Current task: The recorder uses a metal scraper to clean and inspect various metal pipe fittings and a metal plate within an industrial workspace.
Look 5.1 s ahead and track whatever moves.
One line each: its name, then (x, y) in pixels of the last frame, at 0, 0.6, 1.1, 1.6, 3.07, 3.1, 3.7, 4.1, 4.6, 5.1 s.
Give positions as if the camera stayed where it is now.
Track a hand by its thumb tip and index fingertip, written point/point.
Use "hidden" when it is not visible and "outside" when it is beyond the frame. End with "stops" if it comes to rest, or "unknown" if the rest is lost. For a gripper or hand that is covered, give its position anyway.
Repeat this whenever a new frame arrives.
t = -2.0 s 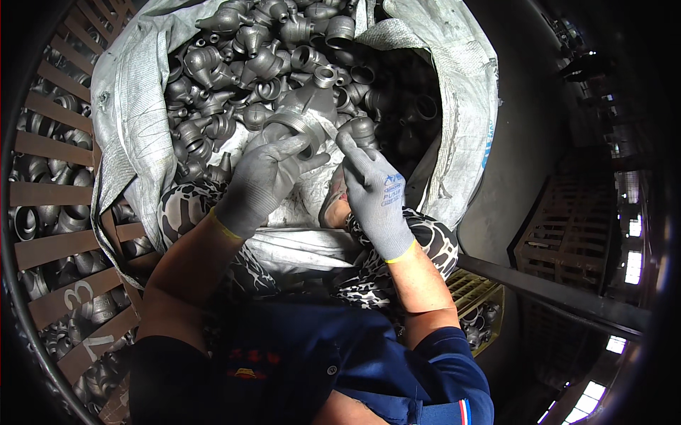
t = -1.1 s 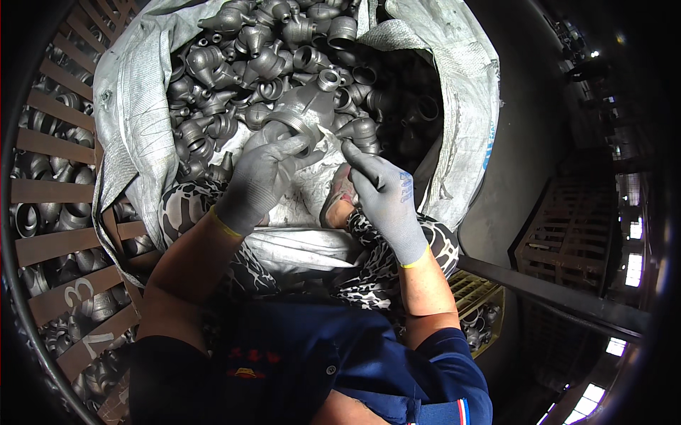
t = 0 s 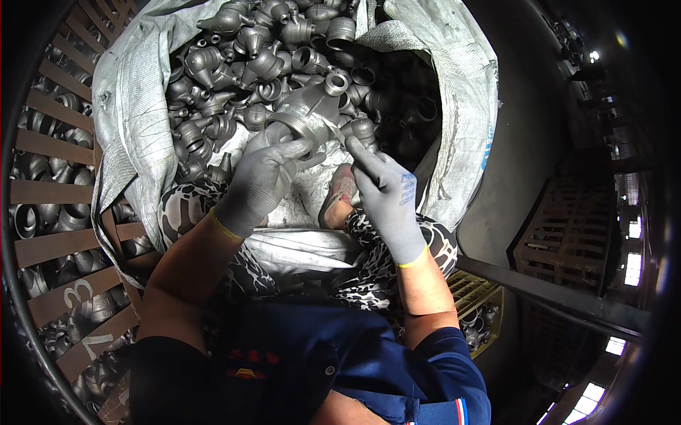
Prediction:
gray cast metal pipe fitting: (305, 116) (308, 119) (314, 127) (320, 128) (303, 116) (303, 116) (302, 117) (308, 116) (307, 123) (325, 128)
narrow metal scraper: (338, 135) (335, 141) (381, 125) (381, 125) (331, 152) (331, 152) (323, 147) (327, 144) (360, 137) (396, 126)
left hand: (300, 141)/(315, 114) (302, 142)/(315, 118) (302, 134)/(310, 118) (315, 144)/(323, 125) (302, 144)/(312, 118) (302, 144)/(311, 118) (302, 154)/(312, 125) (307, 147)/(316, 118) (297, 130)/(306, 117) (316, 153)/(326, 124)
right hand: (356, 172)/(350, 142) (355, 179)/(346, 145) (377, 159)/(374, 134) (375, 157)/(373, 133) (339, 174)/(334, 152) (338, 174)/(334, 151) (337, 176)/(335, 148) (345, 171)/(340, 146) (370, 168)/(369, 133) (385, 156)/(382, 134)

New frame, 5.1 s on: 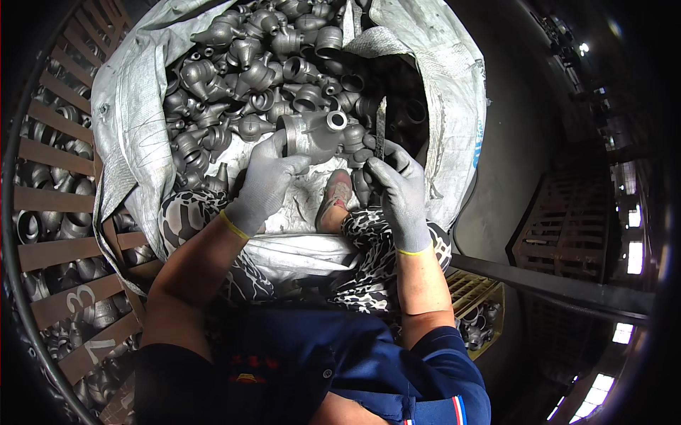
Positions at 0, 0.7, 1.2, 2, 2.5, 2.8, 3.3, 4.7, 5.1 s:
gray cast metal pipe fitting: (313, 136) (330, 163) (352, 152) (312, 147) (304, 143) (299, 142) (302, 141) (306, 153) (306, 147)
narrow metal scraper: (381, 130) (371, 144) (418, 136) (374, 160) (377, 136) (343, 125) (331, 147) (341, 158) (345, 154)
left hand: (306, 160)/(314, 132) (317, 185)/(329, 143) (333, 177)/(335, 160) (284, 121)/(313, 115) (271, 114)/(300, 110) (265, 110)/(305, 108) (268, 115)/(298, 111) (280, 120)/(301, 115) (279, 119)/(307, 118)
right hand: (371, 159)/(368, 138) (344, 159)/(350, 139) (372, 149)/(379, 135) (325, 188)/(331, 157) (352, 158)/(359, 129) (351, 169)/(353, 134) (349, 173)/(344, 142) (363, 168)/(350, 149) (364, 168)/(356, 151)

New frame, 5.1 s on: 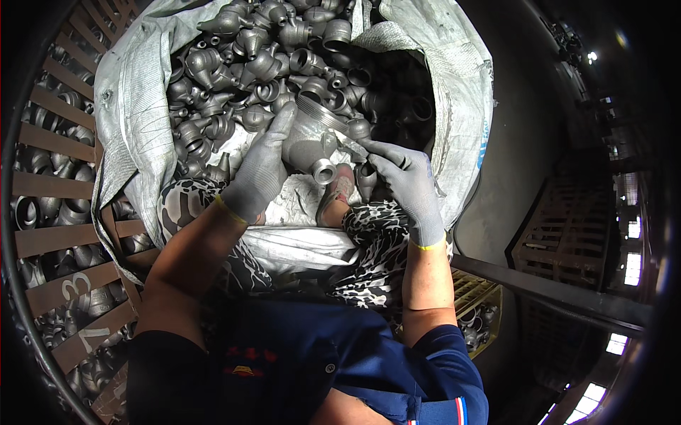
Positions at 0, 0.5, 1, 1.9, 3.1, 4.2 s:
gray cast metal pipe fitting: (313, 136) (312, 136) (313, 137) (320, 156) (345, 134) (334, 155)
narrow metal scraper: (352, 146) (341, 139) (339, 138) (360, 133) (400, 154) (409, 131)
left hand: (286, 105)/(315, 107) (283, 107)/(315, 109) (284, 106)/(318, 109) (299, 119)/(331, 121) (324, 139)/(320, 113) (312, 170)/(322, 154)
right hand: (371, 160)/(363, 143) (361, 162)/(356, 137) (357, 166)/(351, 139) (342, 147)/(344, 123) (364, 155)/(371, 134) (369, 154)/(374, 122)

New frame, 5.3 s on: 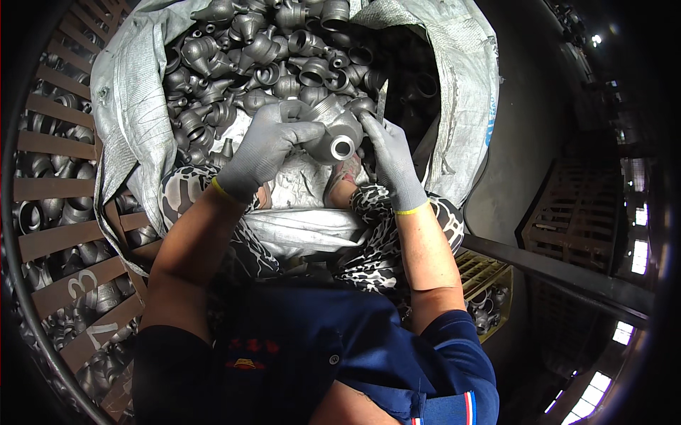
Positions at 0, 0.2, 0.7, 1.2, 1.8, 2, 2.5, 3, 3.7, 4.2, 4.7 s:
gray cast metal pipe fitting: (332, 129) (336, 126) (344, 156) (352, 143) (352, 129) (351, 129) (349, 101) (340, 112) (336, 112) (338, 113) (319, 99)
narrow metal scraper: (381, 104) (375, 106) (401, 112) (424, 110) (432, 112) (432, 112) (430, 111) (423, 112) (422, 111) (419, 112) (390, 107)
left hand: (317, 129)/(322, 119) (318, 131)/(324, 120) (337, 155)/(343, 148) (339, 135)/(345, 112) (333, 124)/(343, 112) (327, 122)/(339, 108) (287, 97)/(298, 85) (285, 90)/(292, 82) (283, 82)/(288, 83) (290, 87)/(294, 87) (280, 60)/(284, 55)
right hand: (363, 115)/(351, 121) (364, 112)/(349, 118) (368, 115)/(358, 109) (395, 107)/(380, 103) (402, 103)/(394, 101) (403, 102)/(395, 99) (400, 107)/(393, 97) (388, 108)/(381, 106) (388, 110)/(380, 97) (390, 109)/(377, 118) (368, 116)/(357, 125)

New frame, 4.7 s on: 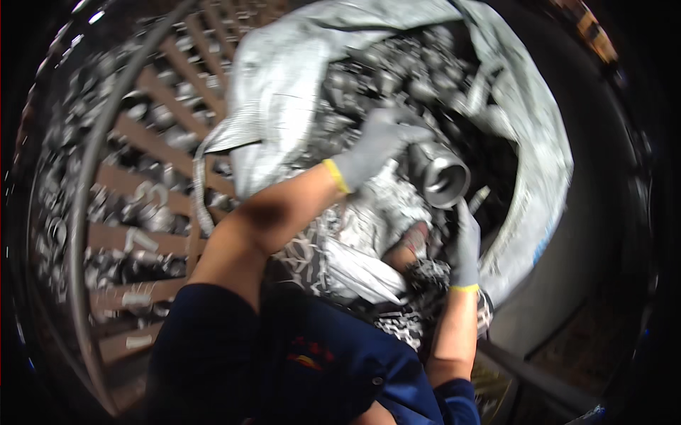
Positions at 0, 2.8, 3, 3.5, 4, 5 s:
narrow metal scraper: (477, 200) hidden hidden hidden (389, 421) (543, 328)
left hand: (424, 131)/(425, 127) (406, 115)/(421, 111) (409, 135)/(426, 130) (398, 135)/(416, 130) (396, 133)/(413, 125) (434, 127)/(436, 125)
right hand: (459, 201)/(447, 205) (401, 420)/(406, 419) (387, 419)/(391, 418) (395, 415)/(398, 413) (388, 411)/(383, 409) (525, 321)/(522, 303)

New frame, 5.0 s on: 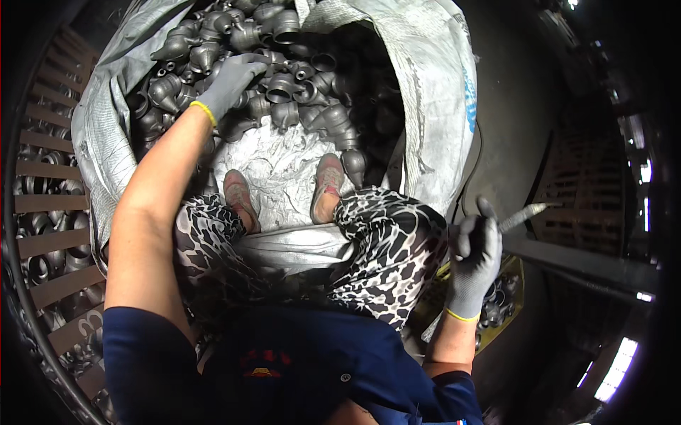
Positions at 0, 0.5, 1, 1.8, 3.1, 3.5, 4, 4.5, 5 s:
narrow metal scraper: (517, 219) (381, 146) (374, 128) (365, 98) (347, 101) (356, 98) (354, 97) (360, 98) (365, 97)
gray cast metal pipe fitting: (280, 90) (283, 88) (276, 117) (281, 120) (268, 108) (270, 107) (273, 108) (276, 111) (276, 117)
left hand: (262, 68)/(268, 63) (277, 89)/(282, 86) (276, 106)/(280, 105) (227, 109)/(243, 100) (215, 103)/(221, 74) (215, 108)/(223, 73) (219, 120)/(228, 74) (226, 106)/(234, 78) (225, 106)/(234, 85)
right hand: (488, 221)/(474, 198) (359, 152)/(345, 147) (353, 149)/(344, 143) (340, 117)/(332, 122) (312, 140)/(309, 114) (321, 139)/(317, 112) (331, 120)/(317, 108) (340, 109)/(323, 131) (333, 114)/(321, 108)

